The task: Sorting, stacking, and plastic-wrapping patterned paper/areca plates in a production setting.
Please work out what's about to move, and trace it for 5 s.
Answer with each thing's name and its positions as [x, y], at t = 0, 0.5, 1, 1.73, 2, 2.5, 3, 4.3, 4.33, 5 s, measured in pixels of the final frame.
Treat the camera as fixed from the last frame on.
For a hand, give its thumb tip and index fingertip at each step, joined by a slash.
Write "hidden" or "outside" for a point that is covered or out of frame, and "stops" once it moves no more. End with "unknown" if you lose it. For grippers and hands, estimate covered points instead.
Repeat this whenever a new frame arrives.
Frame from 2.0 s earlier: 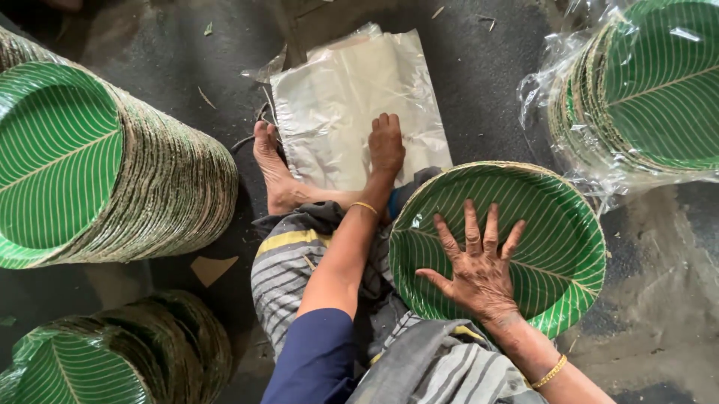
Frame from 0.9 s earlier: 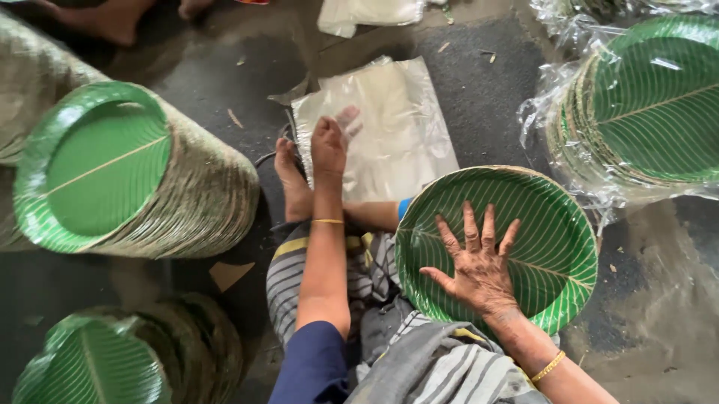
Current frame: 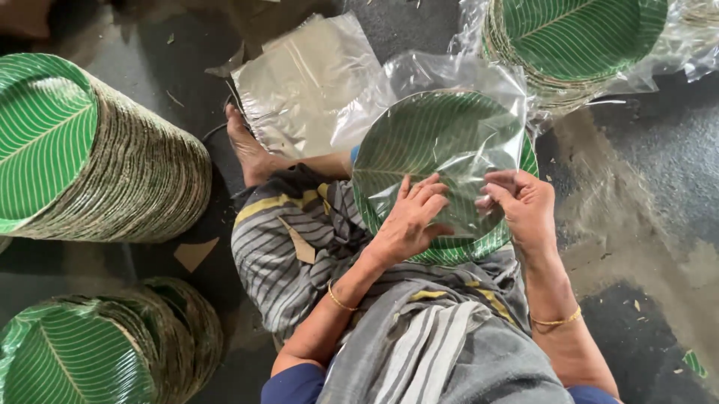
clear plastic bag: [455, 140] [444, 149] [390, 137] [370, 165] [380, 166] [381, 180] [376, 172] [378, 171] [381, 169] [410, 142]
left hand: [449, 233]/[446, 206] [371, 115]/[370, 116] [271, 167]/[276, 171] [271, 198]/[272, 203] [269, 201]/[270, 204] [298, 199]/[290, 193] [436, 212]/[431, 202] [435, 191]/[426, 164] [442, 196]/[435, 165] [331, 184]/[335, 183]
right hand: [488, 187]/[484, 177] [505, 169]/[492, 171] [497, 157]/[492, 149] [455, 141]/[456, 146] [491, 135]/[458, 152] [454, 168]/[450, 173] [439, 189]/[451, 195] [436, 198]/[445, 135] [444, 193]/[434, 140] [489, 138]/[470, 117]

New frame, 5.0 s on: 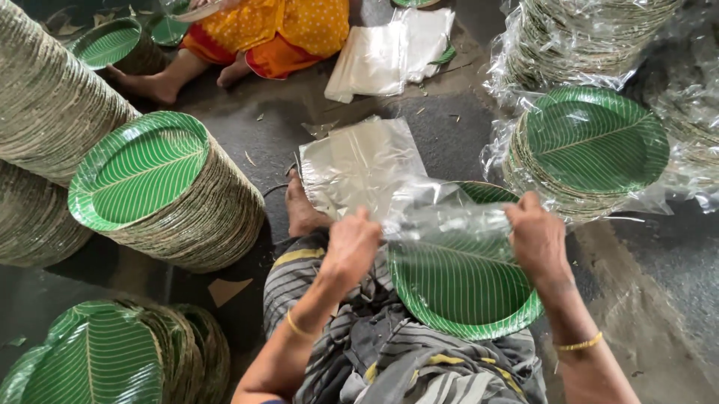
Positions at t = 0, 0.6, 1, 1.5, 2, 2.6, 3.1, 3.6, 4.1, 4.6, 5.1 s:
stack of green leaf-patterned plates: [470, 264] [470, 264] [460, 255] [462, 262] [483, 268] [511, 214] [484, 232] [536, 183] [482, 122] stops
clear plastic bag: [447, 215] [471, 153] [465, 179] [463, 222] [476, 251] [499, 217] [473, 227] [521, 187] [479, 128] stops
small bunch of green leaf-patterned plates: [139, 171] [139, 171] [139, 171] [139, 171] [139, 171] [139, 171] [139, 171] [139, 171] [156, 158] [152, 128] [324, 219]
left hand: [372, 238]/[375, 238] [387, 173]/[393, 158] [394, 223]/[394, 216] [379, 223]/[386, 223] [399, 273]/[391, 268] [406, 203]/[397, 212] [383, 279]/[377, 279] [284, 243]/[279, 243] [199, 178]/[194, 181] [162, 164]/[168, 161] [364, 242]/[365, 236]
right hand: [519, 225]/[503, 204] [527, 194]/[539, 195] [516, 225]/[512, 214] [522, 223]/[505, 205] [560, 257]/[562, 251] [612, 230]/[623, 235] [526, 259]/[530, 252] [529, 198]/[519, 192] [356, 233]/[330, 211] [399, 237]/[368, 192] [384, 201]/[357, 178]

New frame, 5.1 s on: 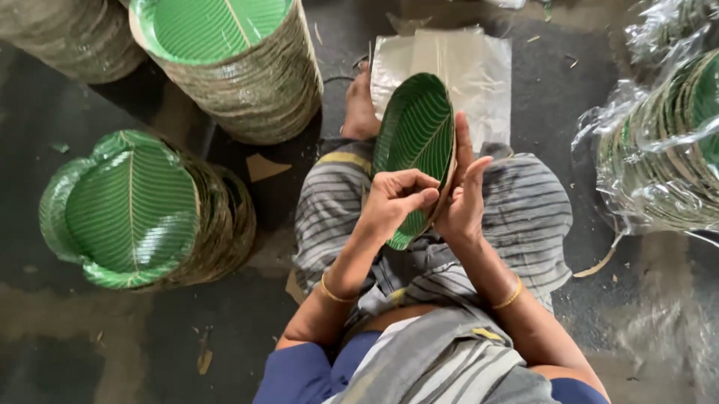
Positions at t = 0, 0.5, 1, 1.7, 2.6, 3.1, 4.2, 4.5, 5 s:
small bunch of green leaf-patterned plates: [416, 155] [386, 175] [438, 166] [394, 181] [275, 210] [240, 113] [345, 210] [328, 203] [328, 202]
crumpled green leaf-patterned plate: [121, 210] [121, 210] [121, 210] [137, 217] [149, 209] [177, 218] [340, 205] [324, 199] [326, 200]
left hand: [434, 194]/[437, 187] [392, 214]/[401, 193] [249, 198]/[244, 186] [216, 206]/[213, 212] [201, 208]/[204, 213] [242, 212]/[248, 216] [395, 272]/[388, 267] [390, 226]/[352, 188] [387, 216]/[345, 185]

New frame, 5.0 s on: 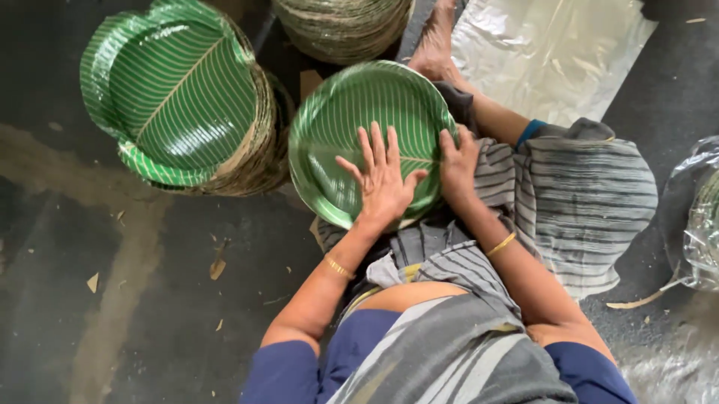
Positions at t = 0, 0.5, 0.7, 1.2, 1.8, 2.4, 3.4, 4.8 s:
small bunch of green leaf-patterned plates: [373, 146] [387, 153] [380, 145] [390, 144] [402, 148] [392, 170] [486, 162] [486, 159]
crumpled green leaf-patterned plate: [373, 144] [386, 151] [378, 143] [387, 142] [398, 146] [389, 170] [491, 161] hidden
left hand: [429, 179]/[395, 132] [423, 215]/[421, 151] [431, 180]/[403, 129] [430, 202]/[421, 143] [333, 144]/[332, 151] [392, 86]/[373, 83] outside outside
right hand: [440, 134]/[440, 132] [445, 119]/[446, 118] [445, 139]/[443, 135] [449, 109]/[454, 118] [460, 150]/[473, 109] [451, 178]/[443, 170] [519, 204]/[524, 179] [564, 197]/[541, 189]

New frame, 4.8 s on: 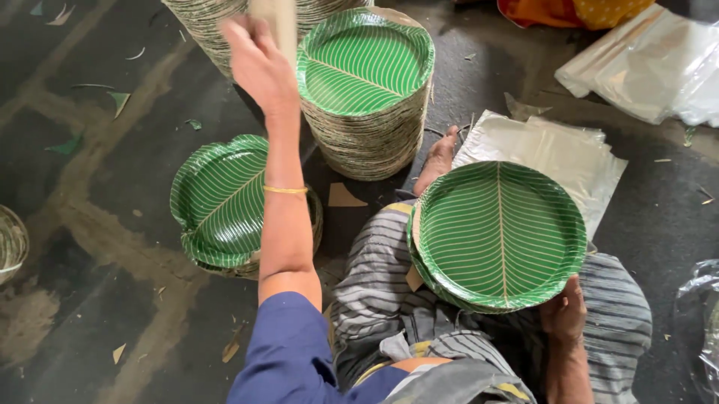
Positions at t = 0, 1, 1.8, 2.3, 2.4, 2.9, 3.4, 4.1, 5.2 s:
small bunch of green leaf-patterned plates: [497, 238] [494, 233] [532, 215] [515, 243] [513, 243] [512, 239] [514, 235] [514, 237] [520, 242]
batch of green plates with brown undersides: [365, 62] [362, 39] [545, 207] [490, 225] [493, 227] [489, 223] [495, 220] stops
left hand: [266, 29]/[252, 20] [337, 80]/[343, 57] [503, 299]/[508, 288] [514, 262]/[515, 251] [505, 260]/[511, 247] [487, 251]/[489, 250] [481, 239]/[489, 237] [499, 281]/[499, 267] [498, 272]/[499, 242]
right hand: [576, 276]/[553, 267] [565, 277]/[558, 296] [615, 279]/[621, 248] [528, 246]/[531, 220] [527, 243]/[536, 217] [497, 259]/[529, 214] [507, 251]/[532, 212] [524, 249]/[535, 214] [513, 256]/[531, 220]

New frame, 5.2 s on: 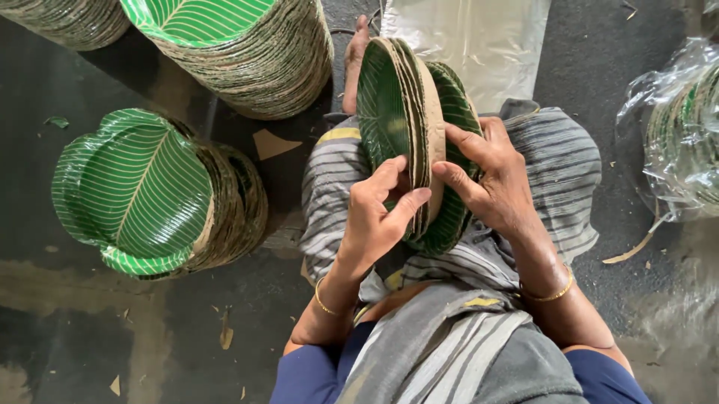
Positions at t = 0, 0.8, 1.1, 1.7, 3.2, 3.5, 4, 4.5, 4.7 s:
small bunch of green leaf-patterned plates: [438, 151] [433, 147] [453, 161] [557, 168] [554, 191] [556, 194] [548, 190] [557, 191] [556, 194]
batch of green plates with brown undersides: [401, 135] [367, 138] [401, 124] [578, 143] [577, 198] [580, 205] [557, 191] stops
left hand: [425, 191]/[417, 159] [369, 182]/[367, 160] [416, 180]/[403, 162] [463, 199]/[487, 190] [490, 155]/[504, 118] [498, 164]/[493, 121] [459, 152]/[459, 132] [439, 156]/[450, 138] [426, 113]/[428, 96]
right hand: [436, 169]/[443, 123] [442, 170]/[451, 122] [448, 197]/[462, 114] [673, 192]/[655, 178] [617, 230]/[618, 217] [609, 236]/[612, 227] [607, 227]/[619, 200] [484, 178]/[533, 129] [487, 178]/[533, 130]

